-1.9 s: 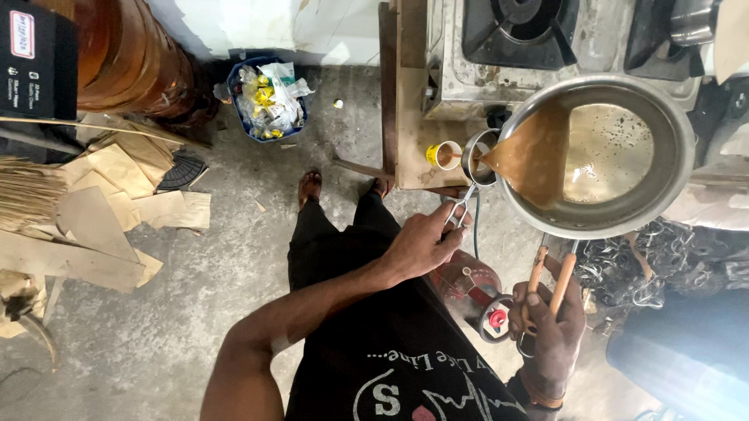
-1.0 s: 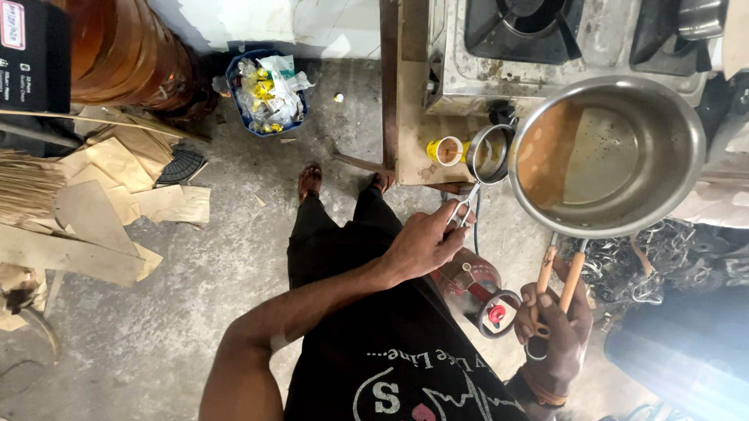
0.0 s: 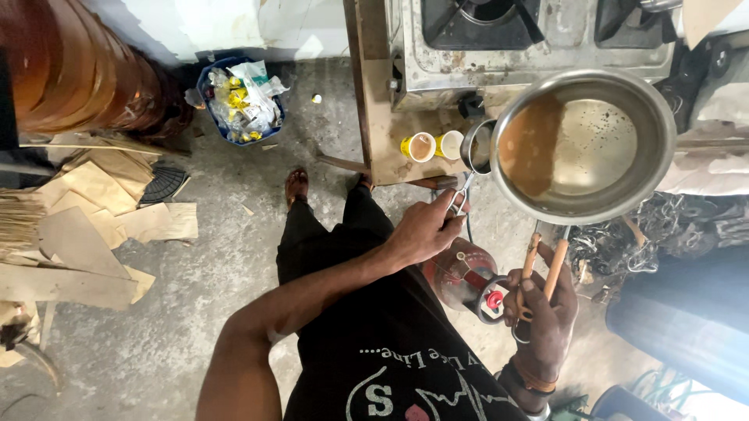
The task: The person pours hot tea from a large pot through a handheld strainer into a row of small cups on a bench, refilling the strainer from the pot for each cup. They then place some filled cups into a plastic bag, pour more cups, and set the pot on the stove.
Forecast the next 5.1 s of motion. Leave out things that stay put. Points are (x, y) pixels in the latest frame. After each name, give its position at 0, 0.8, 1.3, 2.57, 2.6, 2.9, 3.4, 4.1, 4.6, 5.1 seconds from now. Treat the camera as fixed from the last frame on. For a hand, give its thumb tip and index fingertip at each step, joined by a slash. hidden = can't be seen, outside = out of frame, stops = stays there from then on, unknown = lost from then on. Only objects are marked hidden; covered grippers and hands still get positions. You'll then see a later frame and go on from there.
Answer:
steel saucepan with orange handle: (583, 147) (594, 143) (599, 145) (598, 146) (598, 145) (610, 143) (599, 147) (612, 150) (627, 149) (625, 147)
small metal tea strainer: (482, 147) (483, 149) (485, 148) (488, 150) (488, 150) (494, 149) (489, 148) (508, 147) stops
left hand: (464, 220)/(464, 207) (465, 219)/(463, 209) (464, 222)/(464, 211) (470, 223)/(469, 211) (470, 223)/(469, 212) (472, 224)/(471, 211) (468, 220)/(468, 209) (486, 217)/(486, 206) stops
right hand: (527, 283)/(541, 246) (532, 284)/(550, 248) (533, 285)/(550, 249) (539, 287)/(555, 248) (540, 287)/(555, 247) (554, 285)/(563, 244) (550, 287)/(558, 247) (548, 281)/(564, 247) (553, 282)/(571, 245) (555, 283)/(572, 246)

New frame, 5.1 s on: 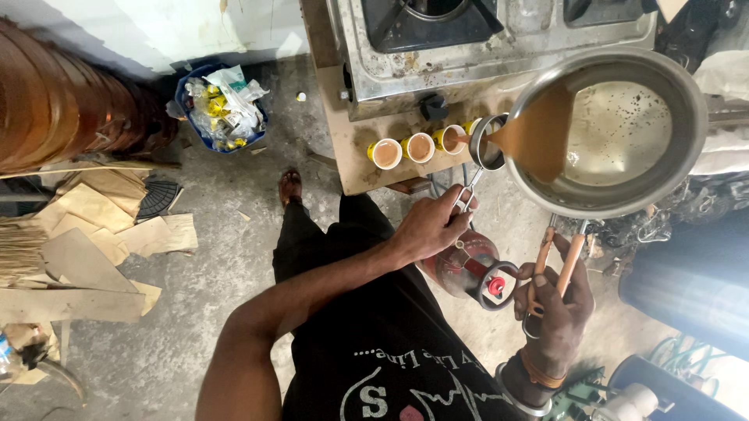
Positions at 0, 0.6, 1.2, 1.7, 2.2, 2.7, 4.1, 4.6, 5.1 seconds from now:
steel saucepan with orange handle: (604, 132) (607, 134) (610, 136) (624, 132) (636, 131) (641, 131) (639, 129) (644, 126) (646, 126)
small metal tea strainer: (490, 141) (492, 141) (497, 139) (512, 134) (516, 135) (520, 135) (522, 132) (534, 126) (534, 129)
left hand: (471, 216)/(470, 204) (472, 216)/(471, 203) (478, 214)/(477, 200) (492, 208)/(491, 194) (495, 209)/(493, 197) (497, 209)/(496, 198) (501, 206)/(499, 194) (514, 198)/(513, 187) (512, 200)/(511, 189)
right hand: (539, 278)/(556, 237) (548, 277)/(557, 236) (549, 277)/(560, 236) (552, 268)/(569, 233) (556, 272)/(577, 235) (561, 274)/(579, 237) (571, 269)/(582, 231) (569, 259)/(588, 225) (570, 259)/(587, 224)

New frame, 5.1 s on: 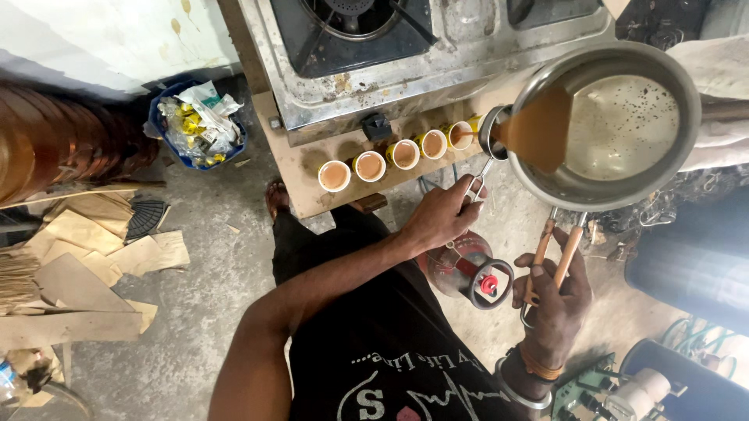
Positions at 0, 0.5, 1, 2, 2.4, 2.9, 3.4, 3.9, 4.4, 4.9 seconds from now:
steel saucepan with orange handle: (605, 126) (610, 127) (610, 128) (623, 135) (623, 131) (623, 127) (631, 124) (638, 121) stops
small metal tea strainer: (497, 132) (500, 134) (499, 134) (509, 130) (515, 128) (515, 128) (518, 127) (521, 128) stops
left hand: (481, 207)/(480, 195) (483, 209)/(482, 196) (483, 209)/(482, 196) (487, 206)/(487, 192) (496, 199)/(495, 187) (496, 200)/(496, 189) (498, 198)/(497, 187) (501, 200)/(500, 190) stops
right hand: (537, 268)/(555, 229) (540, 271)/(558, 233) (540, 270)/(558, 234) (561, 273)/(570, 234) (552, 259)/(570, 225) (552, 257)/(570, 226) (558, 262)/(577, 228) (561, 261)/(580, 227) stops

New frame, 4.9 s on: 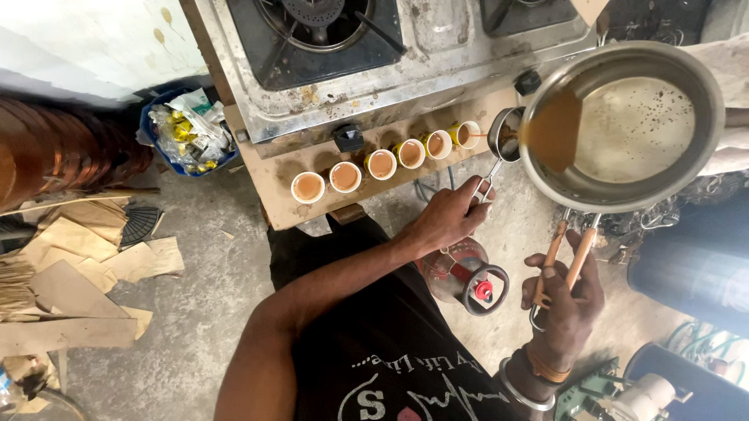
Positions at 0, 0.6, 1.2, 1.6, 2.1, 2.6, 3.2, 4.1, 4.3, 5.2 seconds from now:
steel saucepan with orange handle: (621, 126) (622, 141) (611, 145) (574, 126) (531, 125) (483, 127) (461, 110) (480, 103) (480, 101) (429, 88)
small metal tea strainer: (508, 134) (502, 131) (492, 134) (480, 122) (423, 150) (388, 153) (371, 141) (381, 143) (379, 142) (345, 146)
left hand: (488, 209)/(489, 196) (482, 205)/(482, 194) (469, 204)/(469, 194) (460, 208)/(461, 197) (415, 230)/(417, 221) (395, 232)/(394, 220) (396, 217)/(393, 206) (403, 222)/(399, 212) (401, 223)/(397, 210) (383, 222)/(376, 209)
right hand: (548, 267)/(569, 234) (567, 273)/(574, 237) (565, 271)/(566, 239) (541, 262)/(539, 226) (507, 276)/(509, 232) (470, 284)/(478, 234) (465, 266)/(473, 222) (480, 268)/(487, 218) (485, 266)/(490, 214) (464, 254)/(465, 205)

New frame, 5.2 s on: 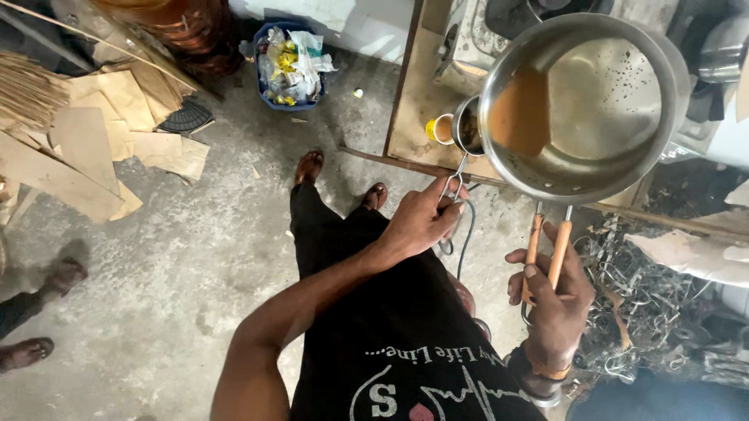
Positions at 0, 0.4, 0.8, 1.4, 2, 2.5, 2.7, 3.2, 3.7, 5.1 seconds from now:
steel saucepan with orange handle: (583, 109) (581, 106) (607, 113) (623, 141) (625, 160) (624, 158) (625, 157) (652, 172) (643, 171) hidden
small metal tea strainer: (469, 126) (468, 126) (471, 128) (497, 142) (517, 156) (513, 154) (514, 153) (530, 159) (533, 161) (531, 139)
left hand: (462, 209)/(461, 195) (462, 210)/(461, 197) (458, 211)/(458, 198) (477, 221)/(478, 210) (494, 228)/(494, 218) (492, 228)/(493, 218) (493, 228)/(493, 217) (499, 232)/(499, 222) (506, 230)/(507, 219) (506, 198)/(505, 186)
right hand: (531, 268)/(550, 227) (531, 267)/(550, 228) (544, 273)/(559, 230) (551, 290)/(567, 251) (549, 294)/(572, 257) (550, 290)/(571, 256) (550, 291)/(573, 257) (571, 300)/(585, 265) (558, 297)/(582, 265) unknown

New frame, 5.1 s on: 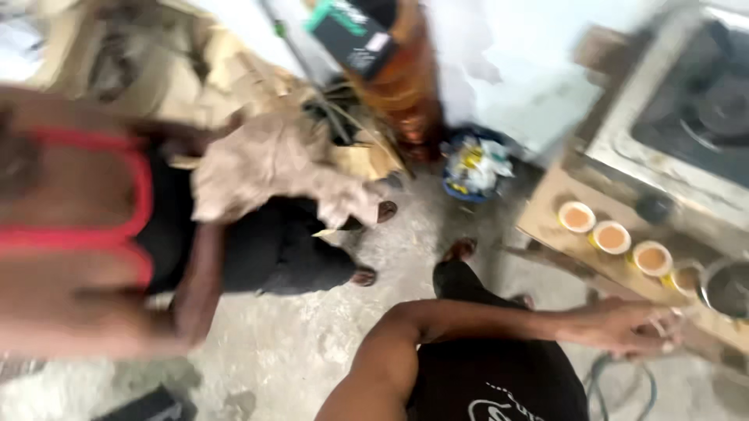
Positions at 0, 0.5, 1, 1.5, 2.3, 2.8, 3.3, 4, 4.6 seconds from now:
small metal tea strainer: (726, 288) (712, 248) (726, 256) (718, 309) (737, 321) (695, 288) (715, 201) (695, 88) outside
left hand: (669, 348)/(675, 336) (668, 303)/(681, 284) (677, 319)/(672, 313) (643, 371)/(649, 362) (662, 385)/(667, 376) (631, 356)/(635, 348) (639, 290)/(653, 283) (650, 92)/(649, 86) (680, 234)/(701, 184)

